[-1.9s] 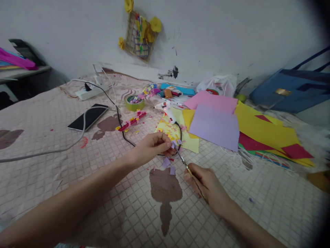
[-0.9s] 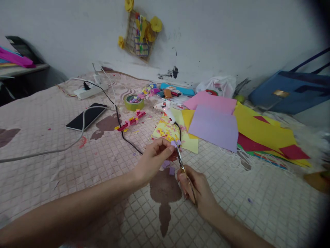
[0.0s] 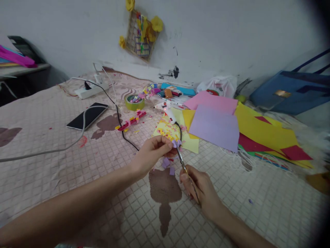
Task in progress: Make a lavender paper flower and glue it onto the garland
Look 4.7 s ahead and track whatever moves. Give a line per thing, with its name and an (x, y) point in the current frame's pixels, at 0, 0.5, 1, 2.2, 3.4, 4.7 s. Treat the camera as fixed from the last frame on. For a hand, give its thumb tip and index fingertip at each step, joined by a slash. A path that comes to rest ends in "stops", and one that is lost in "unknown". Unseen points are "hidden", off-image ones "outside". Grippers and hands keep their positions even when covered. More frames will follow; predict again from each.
small lavender paper piece: (175, 144) (175, 144) (174, 145) (171, 147) (171, 147) (169, 150)
left hand: (175, 145)/(173, 148) (176, 145)/(173, 148) (176, 146)/(172, 148) (173, 148)/(169, 150) stops
right hand: (180, 172)/(184, 186) (180, 172)/(184, 186) (179, 174)/(183, 187) (180, 177)/(182, 188) (181, 174)/(186, 189) (184, 175)/(194, 189)

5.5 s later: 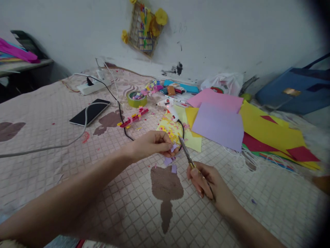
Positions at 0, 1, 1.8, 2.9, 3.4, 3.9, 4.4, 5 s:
small lavender paper piece: (174, 147) (183, 162) (179, 143) stops
left hand: (176, 148)/(172, 149) (186, 167)/(184, 164) (179, 144)/(175, 146) (178, 143)/(174, 146) (177, 142)/(173, 144) stops
right hand: (190, 168)/(192, 182) (185, 169)/(187, 172) (186, 167)/(186, 180) (183, 168)/(187, 181) (186, 168)/(187, 182) (191, 168)/(196, 183) (191, 169)/(200, 184) (190, 168)/(201, 184)

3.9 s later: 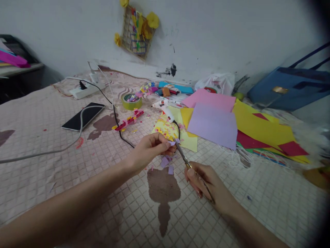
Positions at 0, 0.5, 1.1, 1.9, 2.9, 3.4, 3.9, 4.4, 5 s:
gold-handled scissors: (189, 166) (189, 167) (189, 166) (195, 157) (195, 153) (194, 154) (190, 158) (194, 156) (191, 158)
small lavender paper piece: (165, 161) (165, 161) (165, 161) (165, 161) (165, 161) (167, 161) (179, 165) (181, 163) (180, 166)
left hand: (172, 144)/(168, 146) (172, 144)/(168, 146) (172, 144)/(168, 145) (149, 136)/(148, 139) (162, 153)/(164, 154) (165, 160)/(167, 163) (179, 167)/(178, 167) (182, 164)/(178, 168) (182, 163)/(178, 170)
right hand: (186, 168)/(192, 184) (186, 170)/(196, 184) (186, 169)/(197, 184) (192, 158)/(193, 172) (192, 153)/(191, 166) (191, 154)/(191, 167) (181, 166)/(180, 169) (184, 165)/(185, 169) (181, 165)/(185, 173)

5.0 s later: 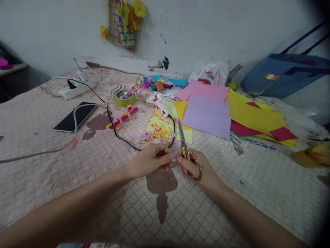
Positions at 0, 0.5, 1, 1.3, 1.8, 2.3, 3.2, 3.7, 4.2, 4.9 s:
gold-handled scissors: (185, 150) (181, 158) (181, 160) (181, 159) (186, 148) (188, 148) (188, 149) (187, 149) (187, 148) (185, 151)
small lavender paper piece: (174, 158) (166, 140) (165, 139) (166, 139) (173, 150) (176, 157) (174, 160) (175, 157) (174, 156) (169, 145)
left hand: (177, 156)/(173, 163) (168, 138)/(165, 144) (167, 138)/(164, 143) (167, 137)/(164, 142) (174, 148)/(171, 154) (175, 151)/(175, 156) (176, 159)/(175, 160) (177, 157)/(173, 161) (176, 156)/(172, 160) (170, 145)/(166, 149)
right hand: (176, 157)/(180, 165) (179, 160)/(181, 173) (177, 161)/(184, 175) (177, 161)/(184, 174) (177, 157)/(180, 163) (180, 155)/(183, 162) (178, 158)/(179, 163) (178, 157)/(179, 162) (178, 155)/(180, 163) (184, 151)/(179, 163)

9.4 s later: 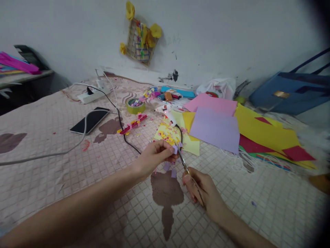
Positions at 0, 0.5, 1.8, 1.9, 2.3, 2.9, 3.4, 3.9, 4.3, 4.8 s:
gold-handled scissors: (187, 170) (187, 171) (187, 171) (187, 171) (187, 171) (186, 171) (187, 171) (191, 167) (195, 164) (194, 158)
left hand: (177, 149)/(173, 152) (176, 149)/(173, 152) (177, 150)/(174, 152) (177, 150)/(174, 152) (177, 149)/(174, 153) (177, 149)/(174, 153) (176, 149)/(174, 152) (177, 148)/(173, 153) (174, 143)/(170, 149) (174, 146)/(172, 150)
right hand: (183, 173)/(187, 188) (184, 175)/(188, 189) (184, 174)/(184, 187) (183, 174)/(185, 188) (183, 173)/(186, 188) (182, 173)/(187, 188) (181, 174)/(187, 188) (190, 168)/(185, 182) (197, 166)/(187, 181) (193, 160)/(187, 171)

